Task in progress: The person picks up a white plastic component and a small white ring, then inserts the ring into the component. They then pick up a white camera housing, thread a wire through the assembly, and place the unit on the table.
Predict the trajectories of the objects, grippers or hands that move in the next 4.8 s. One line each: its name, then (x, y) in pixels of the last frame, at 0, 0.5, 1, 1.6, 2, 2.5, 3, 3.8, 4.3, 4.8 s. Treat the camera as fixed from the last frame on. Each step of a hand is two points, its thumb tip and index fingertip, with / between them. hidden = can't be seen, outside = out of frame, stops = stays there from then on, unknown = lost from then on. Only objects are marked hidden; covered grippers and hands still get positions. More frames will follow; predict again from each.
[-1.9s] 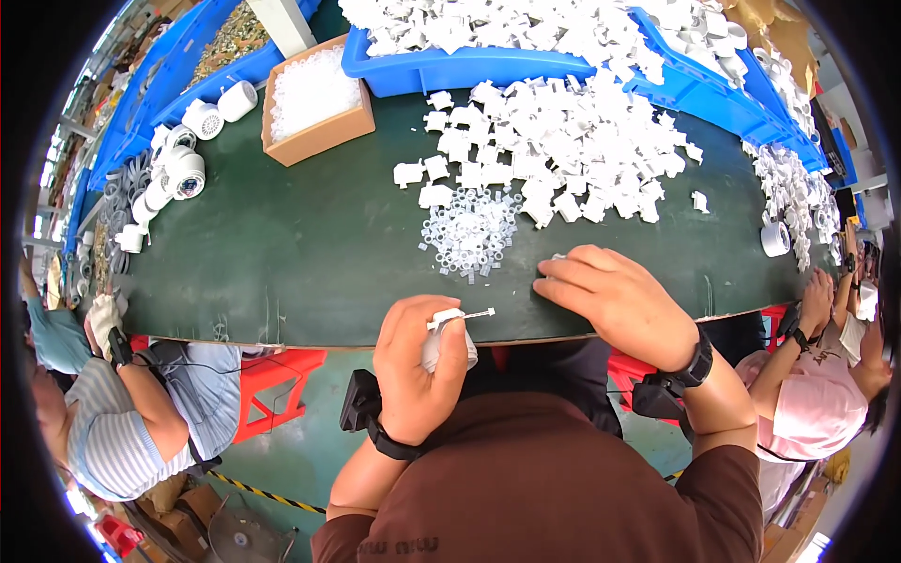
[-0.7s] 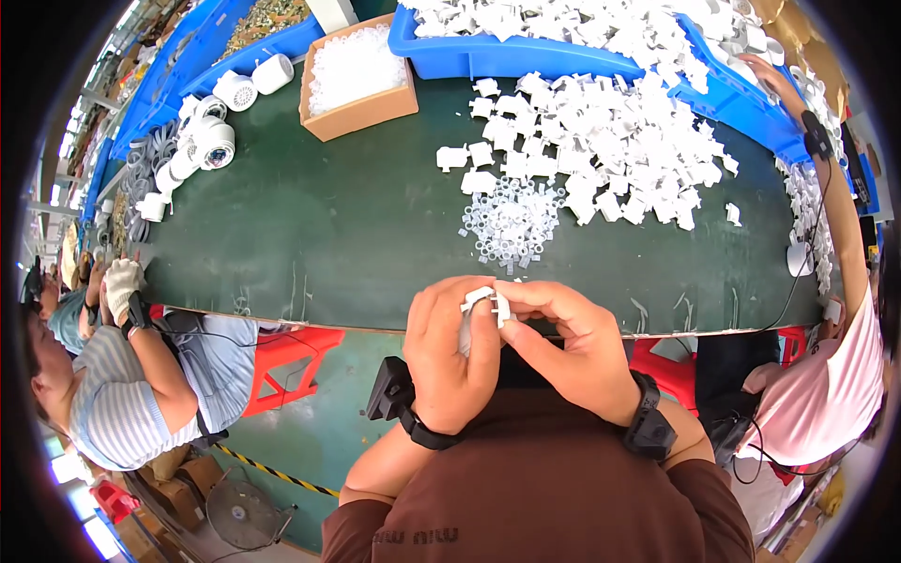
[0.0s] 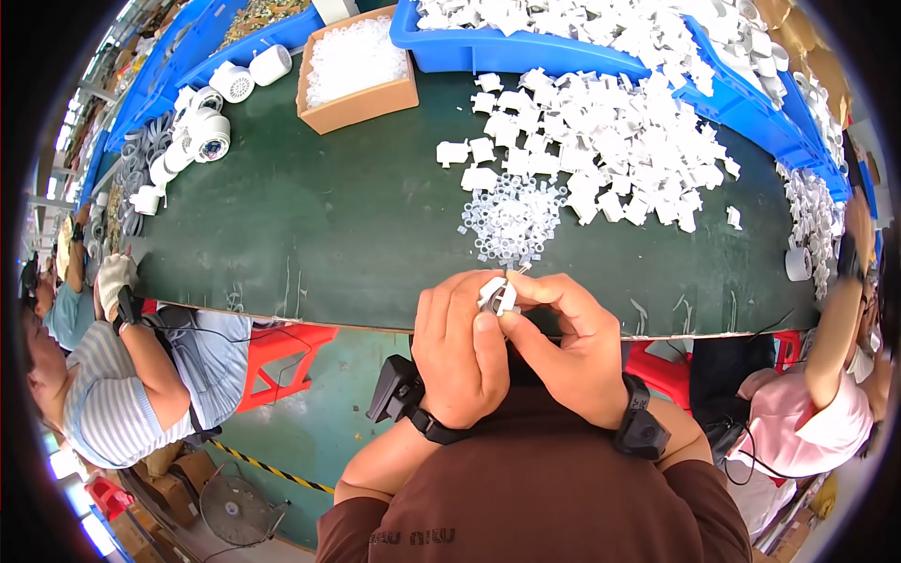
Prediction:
white camera housing with wire: (487, 312) (490, 312) (485, 337) (489, 332) (496, 329) (495, 328) (490, 332) (218, 154) stops
white camera housing with wire: hidden hidden hidden hidden hidden hidden (761, 195) (777, 197) (520, 306) (488, 332)
small white plastic bracket piece: (508, 297) (501, 293) (503, 314) (505, 305) (514, 306) (505, 311) (509, 307) (235, 130) stops
small translucent white ring: hidden hidden hidden (550, 236) (534, 306) (509, 297) (513, 303) hidden hidden hidden
left hand: (488, 313)/(493, 277) (499, 314)/(497, 280) (493, 323)/(497, 297) (496, 318)/(503, 291) (511, 322)/(514, 289) (505, 320)/(503, 294) (504, 318)/(500, 307) (460, 302)/(466, 278) (526, 332)/(503, 266) (496, 319)/(495, 295)
right hand: (510, 323)/(509, 282) (509, 320)/(510, 283) (544, 299)/(540, 292) (560, 240)/(563, 235) (552, 311)/(539, 297) (520, 309)/(510, 297) (525, 304)/(513, 294) (748, 192)/(768, 185) (527, 348)/(517, 284) (528, 315)/(526, 307)

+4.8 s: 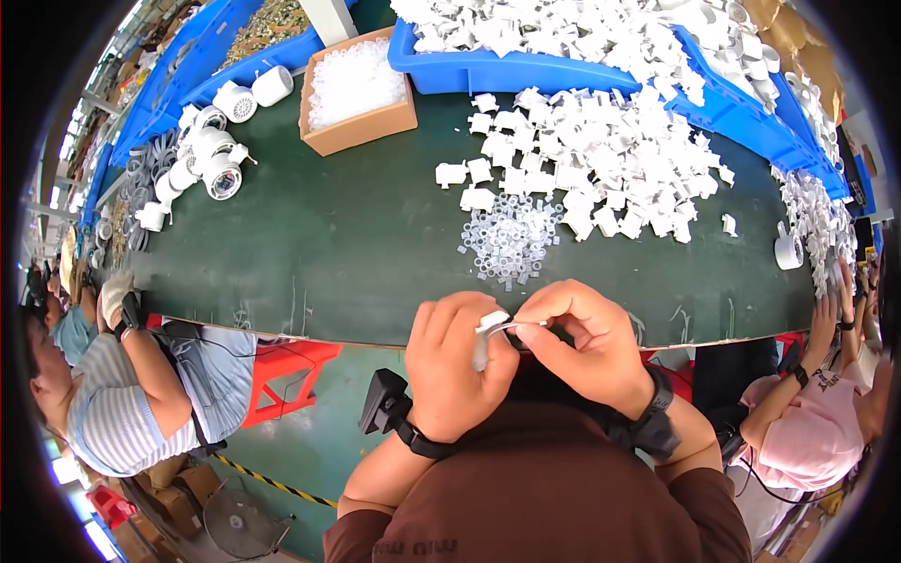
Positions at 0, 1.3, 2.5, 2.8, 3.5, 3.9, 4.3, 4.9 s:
white camera housing with wire: (486, 346) (494, 351) (471, 342) (473, 333) (477, 351) (474, 356) (482, 353) (494, 347)
small white plastic bracket piece: hidden (605, 219) (500, 325) (496, 326) (484, 329) (494, 334) (500, 329) (506, 331)
small translucent white ring: hidden hidden hidden hidden hidden hidden (529, 276) (512, 323)
left hand: (496, 334)/(494, 311) (493, 329)/(494, 324) (473, 321)/(480, 294) (474, 329)/(481, 284) (498, 339)/(487, 304) (493, 345)/(489, 316) (500, 341)/(500, 313) (507, 338)/(503, 315)
right hand: (526, 329)/(523, 322) (613, 221)/(611, 199) (509, 349)/(503, 301) (504, 349)/(497, 305) (498, 344)/(494, 309) (532, 322)/(524, 314) (546, 276)/(547, 272) (526, 329)/(513, 314)

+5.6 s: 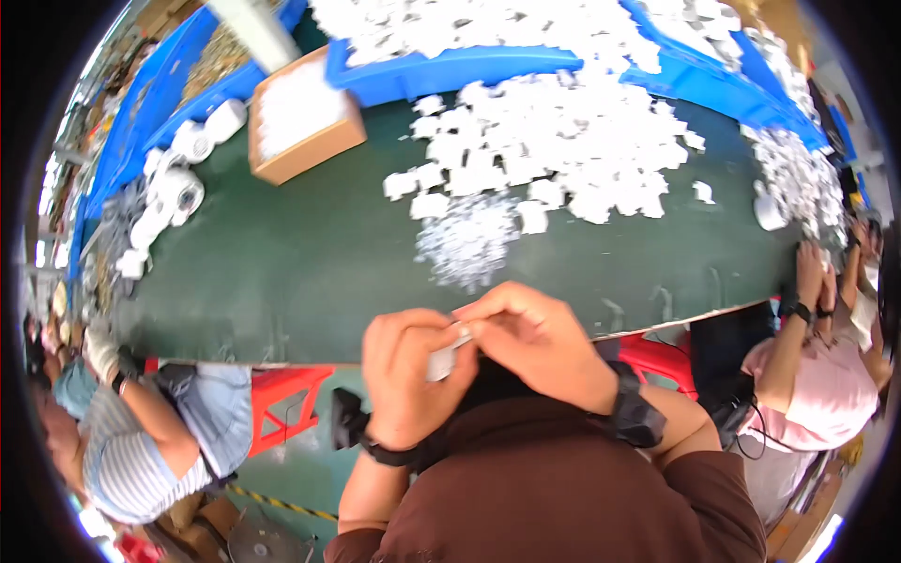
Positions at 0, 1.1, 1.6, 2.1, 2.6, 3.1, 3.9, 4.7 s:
white camera housing with wire: (442, 360) (236, 244) stops
white camera housing with wire: (770, 211) (657, 274) (421, 364) (442, 369) (457, 375) (447, 377) (419, 365) (413, 379)
small white plastic bracket piece: (532, 217) (532, 217) (532, 217) (532, 217) (527, 215) (517, 298) (457, 336) (438, 342)
left hand: (459, 347)/(448, 336) (489, 357)/(490, 311) (457, 343)/(430, 303) (454, 340)/(456, 320) (466, 338)/(469, 331) (462, 335)/(470, 327) (444, 337)/(447, 302) (462, 344)/(451, 311)
right hand: (474, 332)/(459, 320) (611, 310)/(639, 245) (485, 368)/(469, 313) (481, 332)/(471, 322) (530, 233)/(537, 220) (523, 297)/(510, 269) (478, 351)/(458, 309) (477, 342)/(463, 310)

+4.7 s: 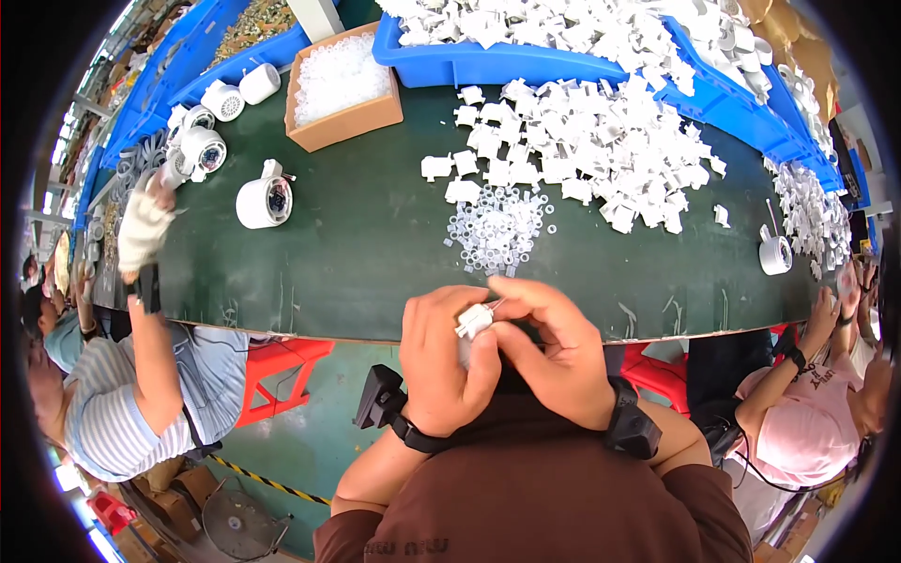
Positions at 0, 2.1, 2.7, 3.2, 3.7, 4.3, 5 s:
white camera housing with wire: (470, 346) (494, 344) (374, 296) (272, 199) stops
white camera housing with wire: (774, 255) (774, 255) (774, 255) (757, 257) (485, 312) (485, 339) (475, 333)
small white plastic bracket piece: (479, 320) (510, 320) (365, 230) (266, 169) stops
left hand: (486, 330)/(479, 295) (503, 330)/(503, 319) (395, 305)/(379, 277) (410, 312)/(399, 282) (489, 340)/(465, 282) (502, 341)/(493, 296) (483, 323)/(484, 302)
right hand: (501, 329)/(493, 296) (524, 314)/(514, 306) (542, 305)/(539, 297) (742, 255)/(766, 245) (488, 363)/(490, 279) (526, 325)/(514, 314) (516, 325)/(511, 312)

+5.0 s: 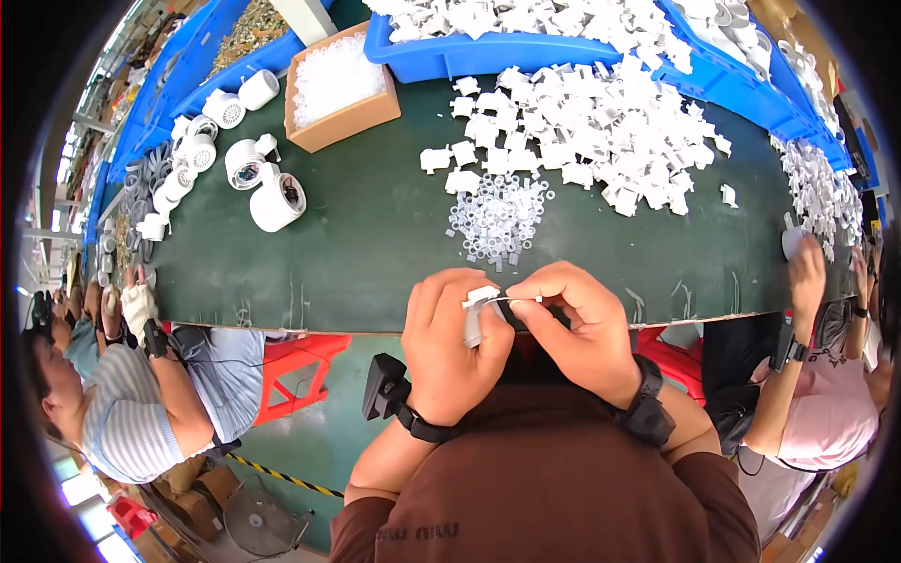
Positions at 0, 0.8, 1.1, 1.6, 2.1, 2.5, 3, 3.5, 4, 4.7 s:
white camera housing with wire: (479, 321) (488, 324) (490, 326) (489, 327) (493, 344) (465, 329) (469, 311) stops
small white plastic bracket piece: (624, 203) (624, 203) (621, 199) (609, 238) (517, 284) (530, 282) (482, 301) stops
left hand: (487, 310)/(487, 290) (495, 304)/(492, 290) (493, 305)/(494, 297) (492, 305)/(493, 297) (508, 324)/(509, 311) (476, 310)/(475, 297) (468, 311)/(471, 273) (479, 314)/(477, 276) stops
right hand: (519, 312)/(512, 299) (528, 309)/(522, 288) (623, 220)/(628, 202) (615, 256)/(614, 236) (532, 300)/(514, 265) (530, 309)/(518, 255) (492, 327)/(477, 271) (485, 322)/(480, 274) stops

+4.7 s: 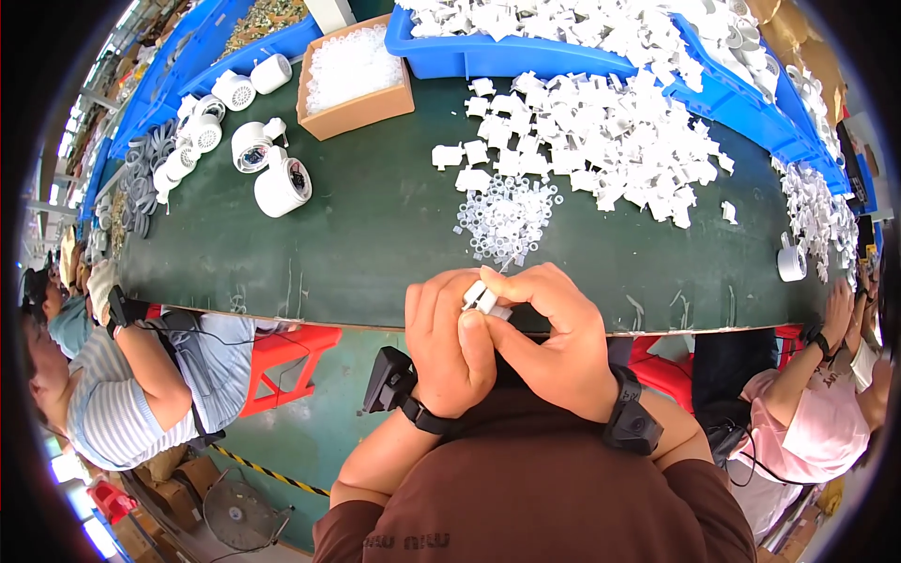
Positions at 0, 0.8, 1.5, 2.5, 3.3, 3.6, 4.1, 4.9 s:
white camera housing with wire: (476, 312) (474, 339) (461, 322) (491, 324) (478, 324) (363, 249) (312, 163) (312, 163)
small white plastic bracket piece: (487, 300) (467, 293) (482, 294) (502, 305) (497, 298) (398, 238) (331, 131) (331, 131)
small translucent white ring: hidden hidden (530, 247) (506, 298) (502, 295) hidden hidden hidden
left hand: (480, 310)/(483, 279) (462, 307)/(473, 289) (479, 306)/(480, 276) (497, 319)/(493, 287) (494, 311)/(487, 299) (395, 255)/(370, 218) (337, 241)/(311, 206) (418, 498)/(419, 482)
right hand: (487, 322)/(485, 277) (501, 306)/(497, 294) (545, 247)/(548, 242) (526, 311)/(508, 297) (515, 293)/(499, 284) (535, 282)/(520, 280) (583, 307)/(573, 306) (626, 482)/(625, 479)

